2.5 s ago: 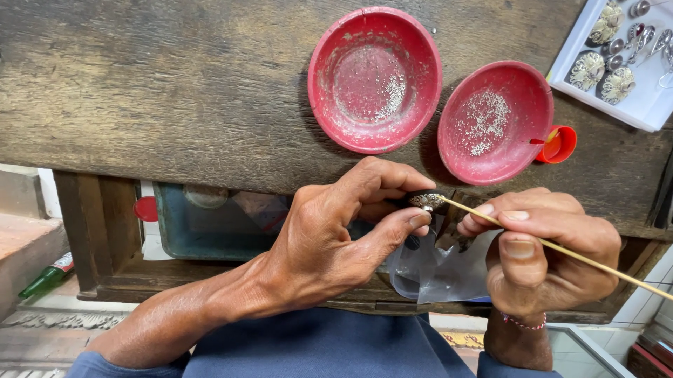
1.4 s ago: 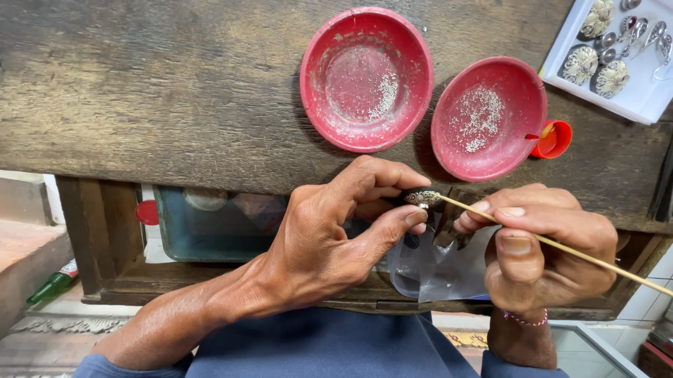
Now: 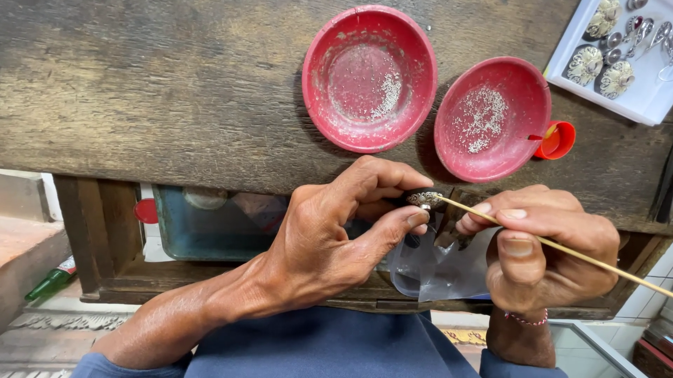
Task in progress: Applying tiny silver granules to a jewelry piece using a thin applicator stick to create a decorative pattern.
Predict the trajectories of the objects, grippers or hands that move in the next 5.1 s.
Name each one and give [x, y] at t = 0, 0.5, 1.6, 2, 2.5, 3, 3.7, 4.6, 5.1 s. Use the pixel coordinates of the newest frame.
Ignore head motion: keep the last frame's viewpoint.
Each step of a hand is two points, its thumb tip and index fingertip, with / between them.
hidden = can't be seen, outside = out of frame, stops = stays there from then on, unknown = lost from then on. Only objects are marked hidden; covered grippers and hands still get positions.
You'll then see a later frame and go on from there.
thin wooden applicator stick: [557, 246] [557, 246] [560, 247] [564, 253] [564, 249] [659, 249] outside outside [575, 259]
right hand: [516, 225]/[507, 212] [515, 226]/[508, 214] [520, 227]/[509, 213] [515, 226]/[501, 214] [526, 226]/[510, 215] [608, 207]/[593, 189] [634, 170]/[630, 169] [652, 182]/[642, 175] [544, 239]/[539, 221]

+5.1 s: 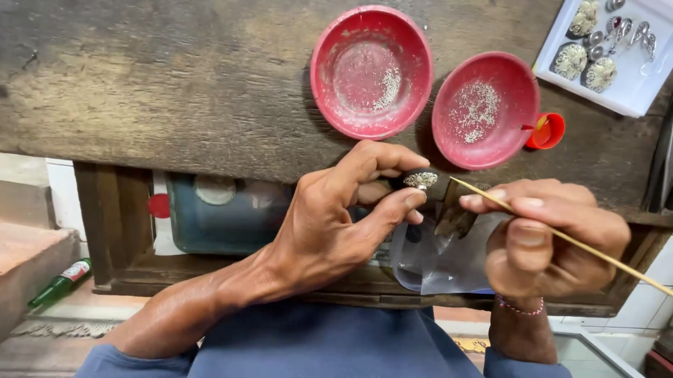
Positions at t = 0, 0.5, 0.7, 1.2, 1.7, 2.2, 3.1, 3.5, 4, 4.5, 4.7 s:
thin wooden applicator stick: [562, 235] [551, 240] [552, 241] [546, 242] [548, 250] [551, 249] [553, 245] [551, 239] [549, 239] stops
right hand: [532, 217]/[528, 202] [514, 213]/[512, 202] [515, 214]/[513, 202] [512, 216]/[504, 204] [510, 224]/[508, 214] [513, 223]/[506, 212] [512, 217]/[500, 207] [514, 215]/[499, 202] [513, 215]/[493, 202] stops

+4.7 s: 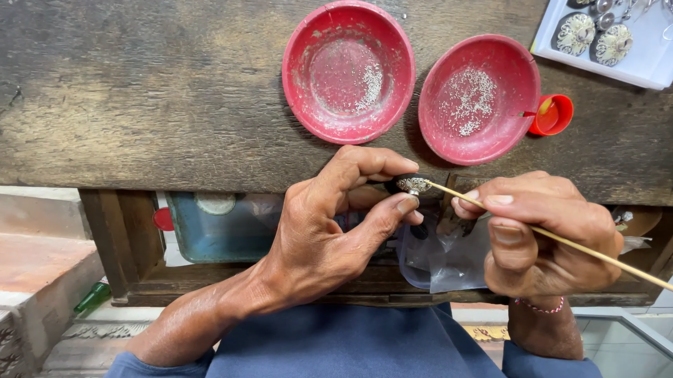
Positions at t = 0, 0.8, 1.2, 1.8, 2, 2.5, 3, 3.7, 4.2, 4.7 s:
thin wooden applicator stick: [550, 235] [548, 211] [547, 206] [549, 206] [553, 209] [661, 215] outside outside [566, 221] [558, 222]
right hand: [507, 211]/[492, 199] [517, 195]/[501, 189] [517, 192]/[513, 186] [518, 193]/[510, 189] [527, 195]/[513, 186] [602, 179]/[598, 173] [637, 139]/[621, 135] [637, 133]/[620, 130] [543, 207]/[535, 192] [518, 202]/[503, 190]

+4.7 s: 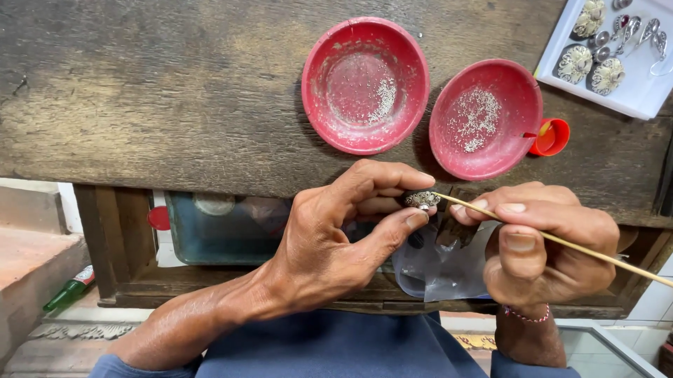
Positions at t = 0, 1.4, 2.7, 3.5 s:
thin wooden applicator stick: [555, 239] [586, 198] stops
right hand: [519, 219]/[504, 206] [552, 174]/[548, 172] [546, 167]/[539, 163] [543, 172]/[537, 172]

